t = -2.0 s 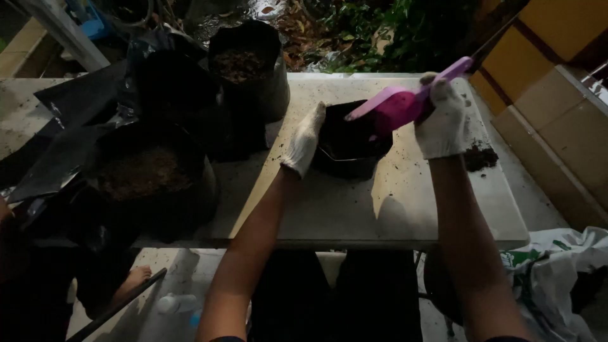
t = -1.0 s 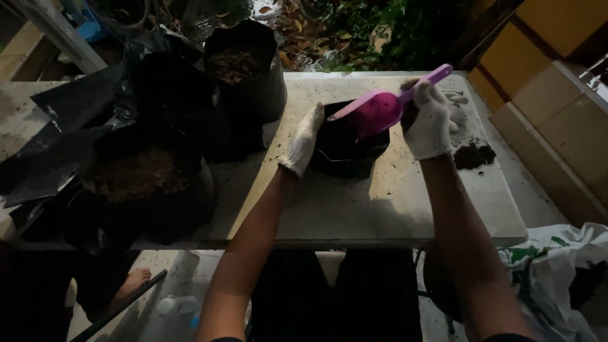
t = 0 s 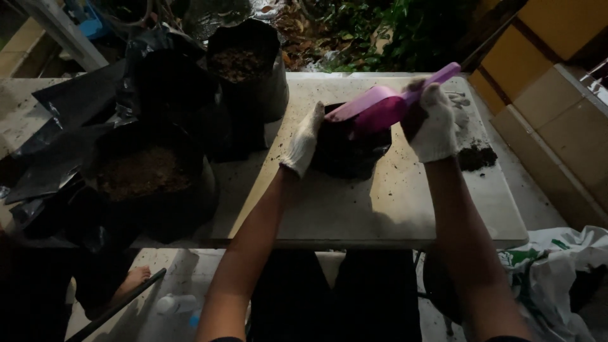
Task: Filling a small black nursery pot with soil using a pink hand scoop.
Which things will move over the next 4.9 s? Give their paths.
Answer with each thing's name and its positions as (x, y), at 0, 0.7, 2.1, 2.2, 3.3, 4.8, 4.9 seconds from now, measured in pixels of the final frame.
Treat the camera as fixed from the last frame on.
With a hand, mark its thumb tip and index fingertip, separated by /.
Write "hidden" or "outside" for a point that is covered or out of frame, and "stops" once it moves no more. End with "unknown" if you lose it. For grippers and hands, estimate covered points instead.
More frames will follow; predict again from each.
right hand: (429, 83)/(412, 85) (430, 83)/(412, 87) (429, 83)/(417, 85) (413, 87)/(403, 91) (408, 86)/(403, 85) (411, 88)/(404, 88) (422, 83)/(416, 83)

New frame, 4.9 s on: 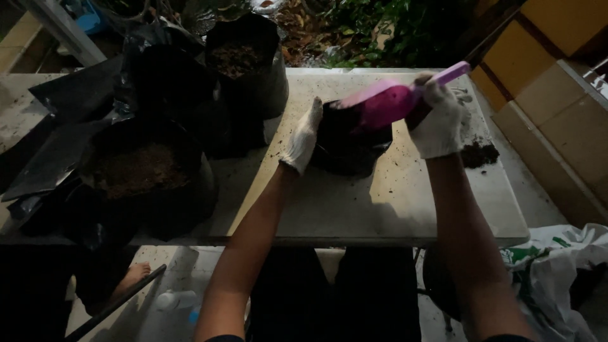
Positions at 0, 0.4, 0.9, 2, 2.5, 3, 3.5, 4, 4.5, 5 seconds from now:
pink plastic hand scoop: (395, 101) (388, 107) (387, 105) (385, 113) (389, 108) (382, 110) (382, 117) (384, 103) (383, 106) (379, 115)
left hand: (327, 100)/(332, 102) (327, 100)/(333, 103) (333, 94)/(330, 97) (318, 110)/(324, 101) (312, 106)/(325, 94) (323, 102)/(324, 95) (324, 102)/(324, 96) (330, 101)/(327, 96) (339, 100)/(333, 96) (334, 94)/(331, 94)
right hand: (423, 79)/(417, 78) (409, 86)/(407, 87) (410, 83)/(404, 84) (421, 83)/(429, 98) (411, 102)/(409, 105) (401, 96)/(398, 96) (400, 105)/(397, 96) (409, 86)/(414, 93) (409, 87)/(413, 97) (402, 92)/(406, 98)

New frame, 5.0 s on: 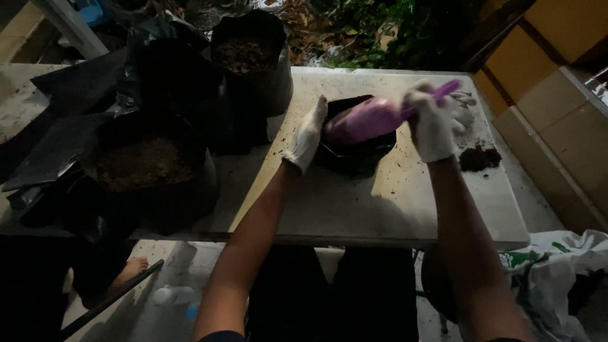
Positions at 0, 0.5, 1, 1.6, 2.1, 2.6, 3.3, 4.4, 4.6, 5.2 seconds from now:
pink plastic hand scoop: (383, 116) (375, 121) (377, 122) (377, 121) (382, 119) (382, 114) (380, 114) (386, 100) (380, 113) (381, 110)
left hand: (339, 94)/(335, 95) (329, 99)/(330, 97) (330, 100)/(331, 98) (333, 97)/(334, 94) (313, 108)/(324, 97) (335, 91)/(334, 90) (334, 90)/(340, 91) (332, 87)/(341, 89) (331, 98)/(341, 97) (331, 85)/(337, 86)
right hand: (406, 94)/(411, 99) (398, 99)/(399, 102) (399, 96)/(400, 103) (395, 92)/(395, 101) (400, 90)/(400, 100) (406, 88)/(405, 98) (401, 92)/(402, 103) (436, 73)/(418, 82) (418, 81)/(414, 84) (417, 88)/(415, 91)

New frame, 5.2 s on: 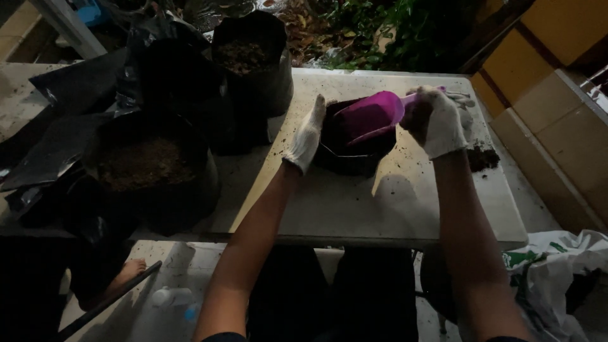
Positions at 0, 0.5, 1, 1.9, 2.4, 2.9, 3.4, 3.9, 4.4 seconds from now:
pink plastic hand scoop: (383, 112) (382, 113) (389, 109) (381, 115) (388, 110) (396, 105) (397, 102) (393, 105) (394, 100)
left hand: (334, 87)/(339, 89) (331, 95)/(333, 93) (331, 100)/(334, 94) (334, 103)/(333, 95) (360, 128)/(353, 129) (372, 158)/(363, 159) (383, 163)/(374, 152) (377, 149)/(370, 154) (358, 120)/(357, 111)
right hand: (419, 91)/(416, 95) (410, 95)/(410, 99) (417, 91)/(412, 101) (418, 91)/(415, 100) (430, 85)/(419, 92) (434, 84)/(425, 84) (428, 82)/(423, 83) (427, 85)/(418, 83) (402, 77)/(403, 73)

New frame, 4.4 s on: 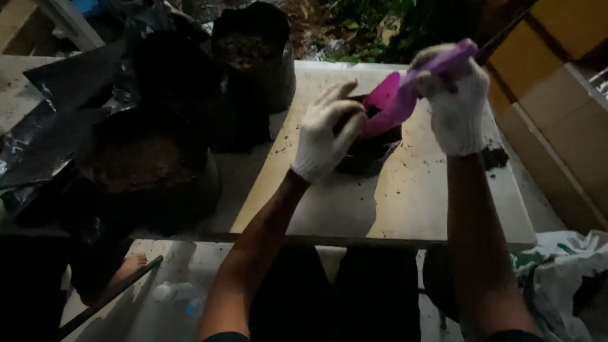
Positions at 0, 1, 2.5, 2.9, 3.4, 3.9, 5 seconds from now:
pink plastic hand scoop: (401, 95) (337, 106) stops
left hand: (362, 117)/(362, 108) (363, 117)/(357, 130) (373, 145)/(368, 150) (376, 145)/(369, 151) (378, 144)/(371, 147) (378, 145)/(371, 151) (379, 148)/(374, 151)
right hand: (410, 71)/(410, 67) (394, 145)/(396, 145) (377, 168)/(380, 167) (380, 171)/(385, 176) (391, 161)/(389, 158) (393, 159)/(386, 153) (400, 149)/(392, 145)

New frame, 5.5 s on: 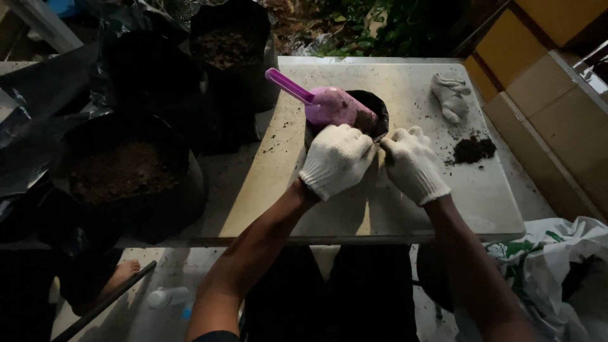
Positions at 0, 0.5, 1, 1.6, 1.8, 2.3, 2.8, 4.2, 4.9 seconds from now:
pink plastic hand scoop: (324, 104) (324, 104) (311, 111) (377, 90) (381, 90) (366, 102) (376, 103) (381, 93) (380, 95)
left hand: (368, 146)/(364, 149) (367, 135)/(370, 135) (270, 91)/(265, 80) (325, 103)/(327, 82) (325, 105)/(337, 95) (313, 96)/(318, 89) (317, 96)/(327, 85) (271, 140)/(283, 124) (282, 136)/(293, 119)
right hand: (387, 150)/(387, 149) (402, 118)/(400, 115) (282, 88)/(286, 78) (372, 53)/(377, 53) (382, 57)/(383, 60) (378, 59)/(370, 82) (408, 61)/(399, 74) (424, 51)/(414, 59) (418, 54)/(407, 69)

